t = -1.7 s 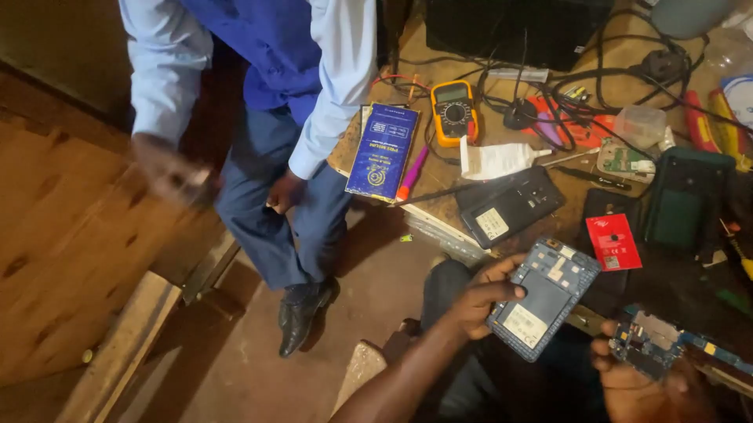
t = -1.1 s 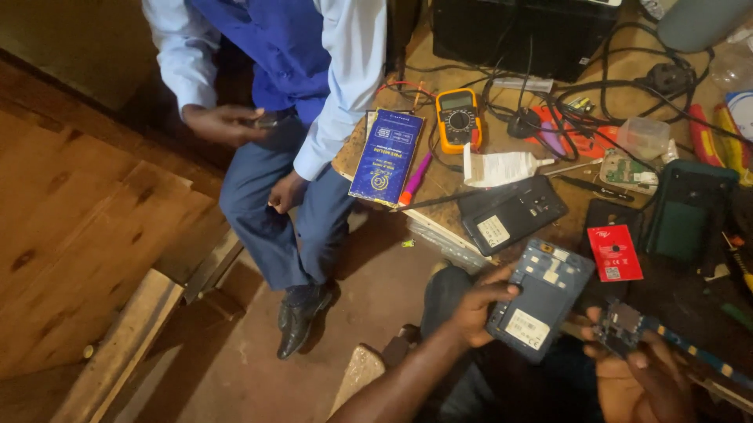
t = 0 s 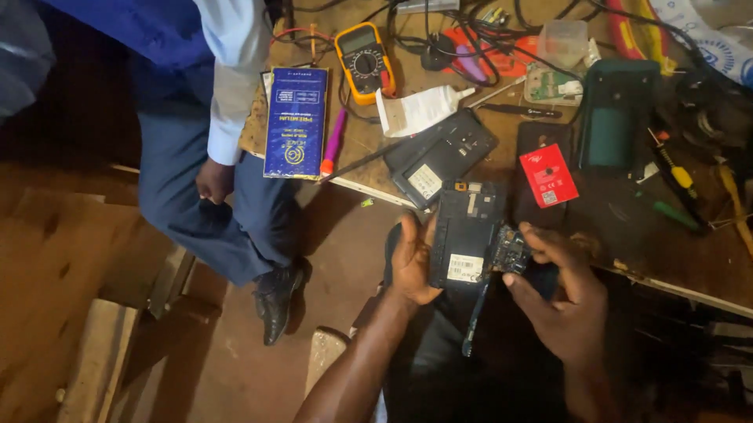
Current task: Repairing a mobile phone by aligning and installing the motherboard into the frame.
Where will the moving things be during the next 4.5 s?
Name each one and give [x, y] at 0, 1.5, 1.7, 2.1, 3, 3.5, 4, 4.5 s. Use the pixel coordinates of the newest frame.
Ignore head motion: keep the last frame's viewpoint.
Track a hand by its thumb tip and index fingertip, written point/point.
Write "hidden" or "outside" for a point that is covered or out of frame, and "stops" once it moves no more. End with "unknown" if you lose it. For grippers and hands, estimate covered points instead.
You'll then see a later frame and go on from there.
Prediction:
blue L-shaped phone motherboard: [508, 250] [508, 247] [508, 247] [508, 247] [569, 262] [571, 265] [571, 266] [584, 275]
left hand: [404, 219]/[460, 204] [412, 221]/[468, 208] [413, 221]/[470, 207] [414, 222]/[470, 211] [413, 226]/[477, 211] [415, 227]/[479, 209] [418, 228]/[481, 213] [422, 229]/[483, 214]
right hand: [508, 274]/[527, 237] [508, 269]/[529, 233] [507, 269]/[528, 235] [509, 269]/[530, 233] [595, 286]/[570, 245] [598, 286]/[557, 253] [603, 290]/[579, 239] [618, 309]/[570, 259]

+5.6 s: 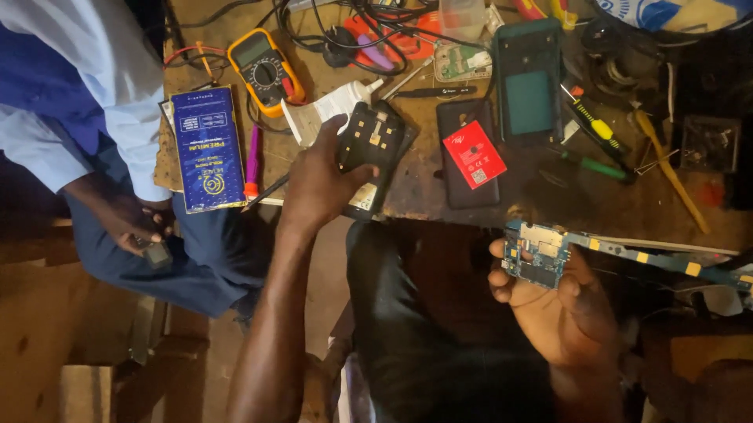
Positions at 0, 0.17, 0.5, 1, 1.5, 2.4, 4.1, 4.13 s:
blue L-shaped phone motherboard: [537, 253] [536, 254] [541, 255] [534, 263] [540, 289] [546, 307] stops
left hand: [374, 171]/[344, 120] [386, 177]/[343, 116] [383, 180]/[346, 122] [386, 179]/[340, 125] [501, 282]/[489, 277] [501, 297]/[503, 289] stops
right hand: [570, 285]/[526, 232] [570, 286]/[529, 235] [577, 285]/[531, 234] [575, 285]/[522, 244] [576, 319]/[533, 276] [587, 320]/[543, 291] [590, 317]/[544, 285] [590, 318]/[544, 284]

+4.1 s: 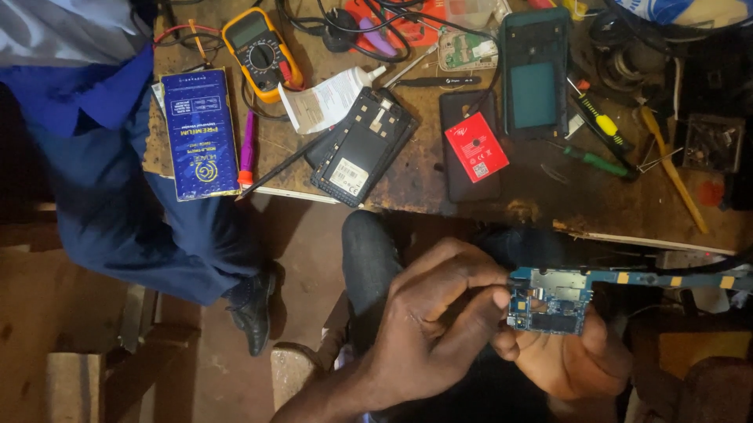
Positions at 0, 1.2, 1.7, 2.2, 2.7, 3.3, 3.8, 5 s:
right hand: [592, 314]/[546, 279] [585, 319]/[546, 276] [582, 312]/[541, 285] [584, 336]/[544, 294] [585, 335]/[530, 295] [582, 312]/[537, 282] [583, 313]/[526, 289] [580, 311]/[530, 283]

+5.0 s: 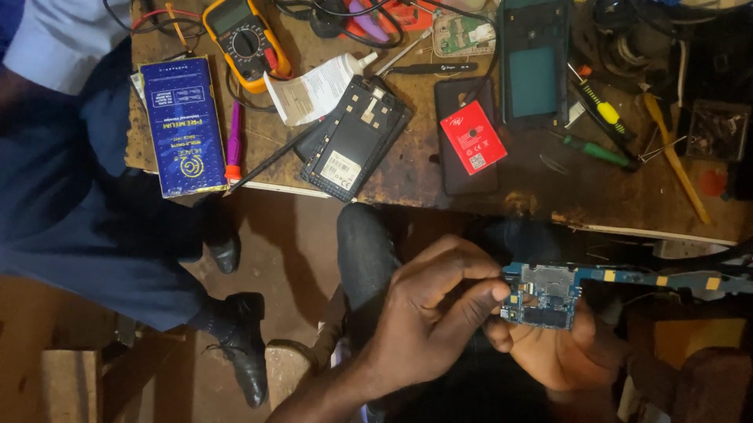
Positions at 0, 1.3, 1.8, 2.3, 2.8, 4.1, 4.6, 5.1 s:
blue L-shaped phone motherboard: [541, 295] [568, 312] [579, 328] [576, 318] [578, 326] stops
left hand: [503, 286]/[502, 280] [525, 324]/[531, 312] [530, 329]/[528, 317] [527, 327]/[526, 321] [527, 328]/[531, 323] stops
right hand: [581, 309]/[529, 279] [608, 304]/[566, 301] [597, 327]/[577, 316] [592, 359]/[569, 335] [587, 367]/[550, 352] [614, 366]/[577, 336] [610, 349]/[584, 339] [601, 388]/[588, 339]

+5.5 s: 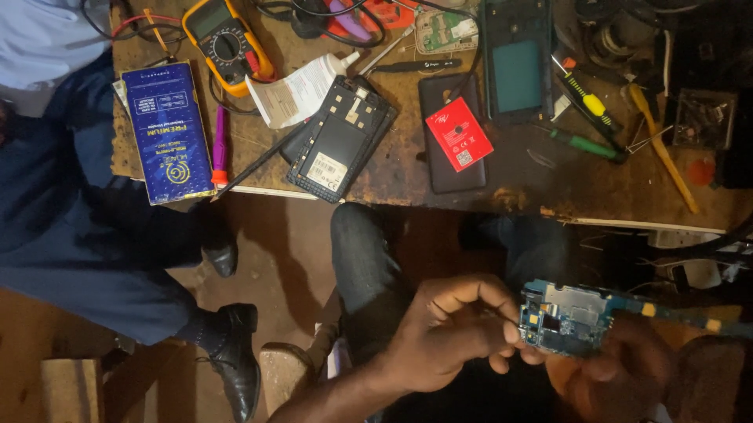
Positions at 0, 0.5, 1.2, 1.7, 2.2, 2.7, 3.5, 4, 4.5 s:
dark phone frame with white label: [341, 140] [341, 140] [341, 140] [341, 140] [341, 140] [341, 140] [343, 126] [340, 135] [426, 195]
blue L-shaped phone motherboard: [565, 318] [557, 309] [550, 303] [530, 271] [525, 256] [528, 217] [541, 163] stops
left hand: [520, 331]/[519, 328] [518, 332]/[514, 327] [513, 331]/[506, 325] [496, 293]/[489, 288] [489, 270]/[484, 268] [386, 202]/[383, 199] [330, 145]/[303, 132] [325, 149]/[306, 135] [397, 211]/[396, 180]
right hand: [597, 343]/[566, 325] [584, 317]/[582, 296] [585, 332]/[577, 303] [546, 295]/[548, 279] [540, 288]/[533, 270] [552, 231]/[558, 227] [551, 175]/[566, 180] [548, 173]/[561, 174] [541, 178]/[557, 178]

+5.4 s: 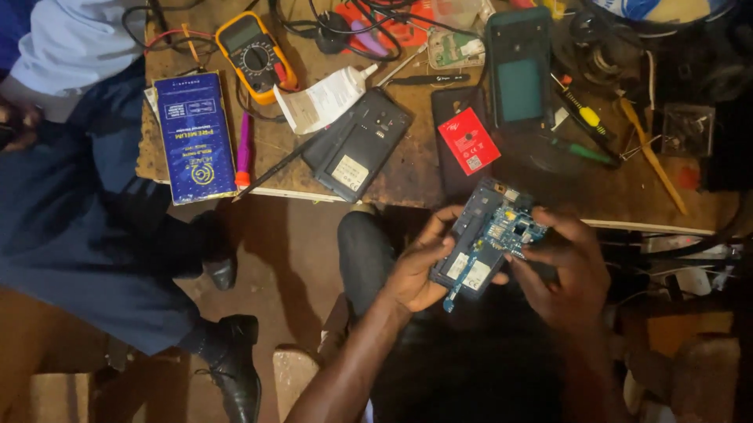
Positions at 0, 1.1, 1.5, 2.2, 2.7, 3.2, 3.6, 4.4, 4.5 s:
dark phone frame with white label: [480, 240] [482, 244] [483, 244] [483, 244] [484, 244] [488, 244] [491, 249] stops
blue L-shaped phone motherboard: [514, 229] [507, 222] [508, 219] [505, 219] [506, 217] [506, 216] [505, 223] stops
left hand: [453, 235]/[473, 206] [441, 234]/[482, 195] [444, 244]/[482, 197] [449, 251]/[483, 199] [450, 252]/[487, 201] [453, 256]/[483, 203] [483, 273]/[492, 219] [470, 252]/[495, 228] [469, 253]/[495, 229]
right hand: [508, 252]/[524, 253] [500, 246]/[518, 246] [500, 242]/[519, 243] [501, 241]/[518, 243] [501, 239]/[517, 240] [501, 237]/[525, 220] [502, 240]/[522, 221] stops

